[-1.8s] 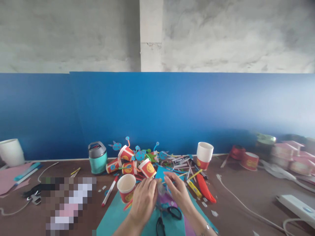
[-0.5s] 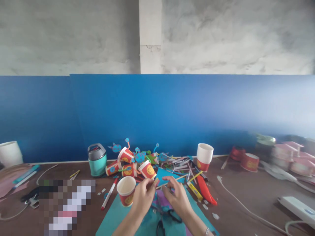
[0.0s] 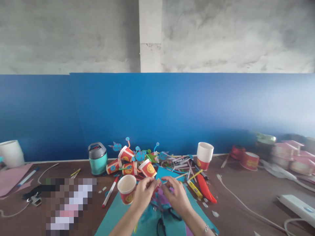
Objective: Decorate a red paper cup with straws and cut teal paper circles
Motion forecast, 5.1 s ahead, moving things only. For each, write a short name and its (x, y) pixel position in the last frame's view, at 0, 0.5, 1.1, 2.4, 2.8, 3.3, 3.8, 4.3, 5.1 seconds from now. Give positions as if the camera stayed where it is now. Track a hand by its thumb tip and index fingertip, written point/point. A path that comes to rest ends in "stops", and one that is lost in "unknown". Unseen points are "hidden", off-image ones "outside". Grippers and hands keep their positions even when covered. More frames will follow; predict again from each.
bundle of red, yellow and pink straws: (158, 185) (159, 187) (159, 186) (150, 186) (148, 188) (148, 187) (149, 182) (157, 192) (162, 191)
black-handled scissors: (166, 216) (166, 216) (166, 216) (175, 213) (178, 201) (172, 199) (174, 200) (173, 189) (170, 193)
clear tape roll: hidden hidden hidden (155, 199) (150, 200) (153, 204) (156, 205) (154, 214) (150, 232)
left hand: (158, 180)/(158, 185) (158, 189)/(161, 184) (159, 181)/(161, 188) (150, 186)/(153, 188) (148, 188)/(152, 189) (151, 190)/(156, 192) (152, 184)/(155, 185) (163, 178)/(158, 178) (163, 177)/(157, 178)
right hand: (162, 184)/(160, 182) (162, 184)/(159, 184) (160, 186)/(159, 177) (184, 217)/(171, 212) (182, 217)/(172, 202) (172, 211)/(166, 201) (175, 214)/(172, 207) (168, 192)/(167, 189) (167, 195)/(166, 188)

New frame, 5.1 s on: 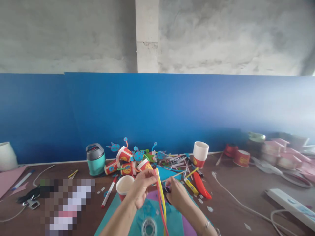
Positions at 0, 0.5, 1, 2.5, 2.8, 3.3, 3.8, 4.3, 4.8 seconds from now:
bundle of red, yellow and pink straws: (160, 190) (158, 188) (165, 191) (159, 180) (156, 179) (160, 182) (159, 183) (160, 180) (162, 181)
black-handled scissors: (168, 191) (168, 208) stops
left hand: (161, 176)/(155, 177) (156, 171)/(152, 173) (165, 186)/(164, 177) (160, 175)/(158, 177) (159, 175)/(157, 176) (160, 176)/(160, 179) (161, 176)/(159, 183) (161, 175)/(160, 179) (164, 179)/(161, 181)
right hand: (164, 193)/(164, 187) (163, 198)/(164, 200) (164, 174)/(165, 178) (159, 182)/(158, 181) (160, 184)/(161, 182) (165, 184)/(161, 174) (162, 185)/(156, 184) (164, 177)/(163, 176) (168, 175)/(168, 178)

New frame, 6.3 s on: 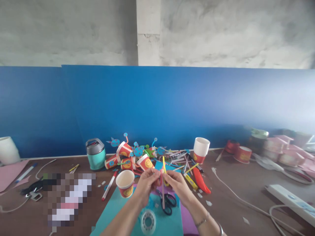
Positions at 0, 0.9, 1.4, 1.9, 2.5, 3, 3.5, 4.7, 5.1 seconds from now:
red paper cup: (125, 184) (125, 184) (125, 182) (139, 188) (138, 188) hidden hidden (142, 196) (140, 192)
bundle of red, yellow and pink straws: (163, 178) (165, 177) (167, 174) (149, 177) (145, 181) (144, 184) (145, 189) (147, 200) (143, 192)
right hand: (162, 172)/(164, 183) (166, 169)/(166, 177) (171, 166)/(172, 170) (151, 176)/(148, 177) (145, 184)/(142, 185) (145, 187)/(139, 187) (146, 191)/(142, 193) (145, 187)/(143, 194) (142, 179)/(138, 185)

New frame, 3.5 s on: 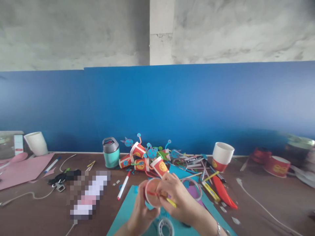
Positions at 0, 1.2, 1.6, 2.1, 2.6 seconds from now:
bundle of red, yellow and pink straws: (161, 195) (164, 207) (160, 198) hidden hidden
right hand: (163, 197)/(159, 199) (162, 193)/(159, 199) (159, 184)/(155, 190) (164, 194)/(158, 202) (167, 195)/(162, 201)

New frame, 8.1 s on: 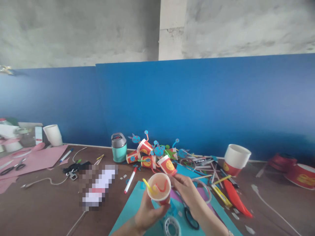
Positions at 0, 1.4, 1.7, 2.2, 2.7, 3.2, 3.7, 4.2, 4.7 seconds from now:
red paper cup: (159, 190) (165, 198) (163, 203) (167, 204) (166, 204) (165, 208) (164, 206) (166, 204) (160, 183)
bundle of red, yellow and pink straws: (157, 188) (161, 190) (160, 195) (176, 209) (175, 209) (174, 209) (167, 210) (159, 212) (160, 183)
left hand: (171, 205)/(166, 192) (173, 211)/(168, 186) (175, 211)/(171, 191) (171, 220)/(173, 192) (170, 222)/(174, 193) (169, 227)/(173, 201) (171, 226)/(173, 199) (174, 222)/(174, 193) (161, 190)/(154, 173)
right hand: (166, 174)/(164, 184) (174, 174)/(172, 162) (163, 197)/(157, 199) (180, 208)/(180, 218) (176, 213)/(174, 220) (174, 216)/(174, 224) (169, 213)/(165, 224) (171, 211)/(167, 219) (157, 199)/(168, 219)

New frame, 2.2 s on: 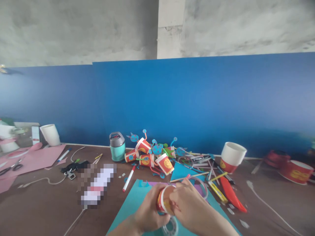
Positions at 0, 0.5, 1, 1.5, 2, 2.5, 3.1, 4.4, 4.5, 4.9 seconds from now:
red paper cup: (164, 201) (163, 201) (162, 205) (162, 203) (163, 201) (158, 181) (152, 179) (160, 188) stops
bundle of red, yellow and pink straws: (173, 205) (172, 205) (172, 206) (164, 207) (157, 208) (158, 181) (153, 185) (162, 192) stops
left hand: (169, 216)/(170, 189) (167, 218)/(172, 190) (167, 223)/(170, 198) (169, 222)/(170, 196) (171, 218)/(171, 190) (158, 187)/(152, 171) (159, 186)/(150, 172) (163, 192)/(158, 178) stops
right hand: (177, 204)/(177, 214) (173, 209)/(172, 216) (172, 212)/(171, 220) (166, 210)/(162, 220) (168, 208)/(165, 215) (154, 196)/(166, 216) (169, 219)/outside (169, 182)/(169, 188) (168, 181)/(168, 184) (167, 181)/(167, 187)

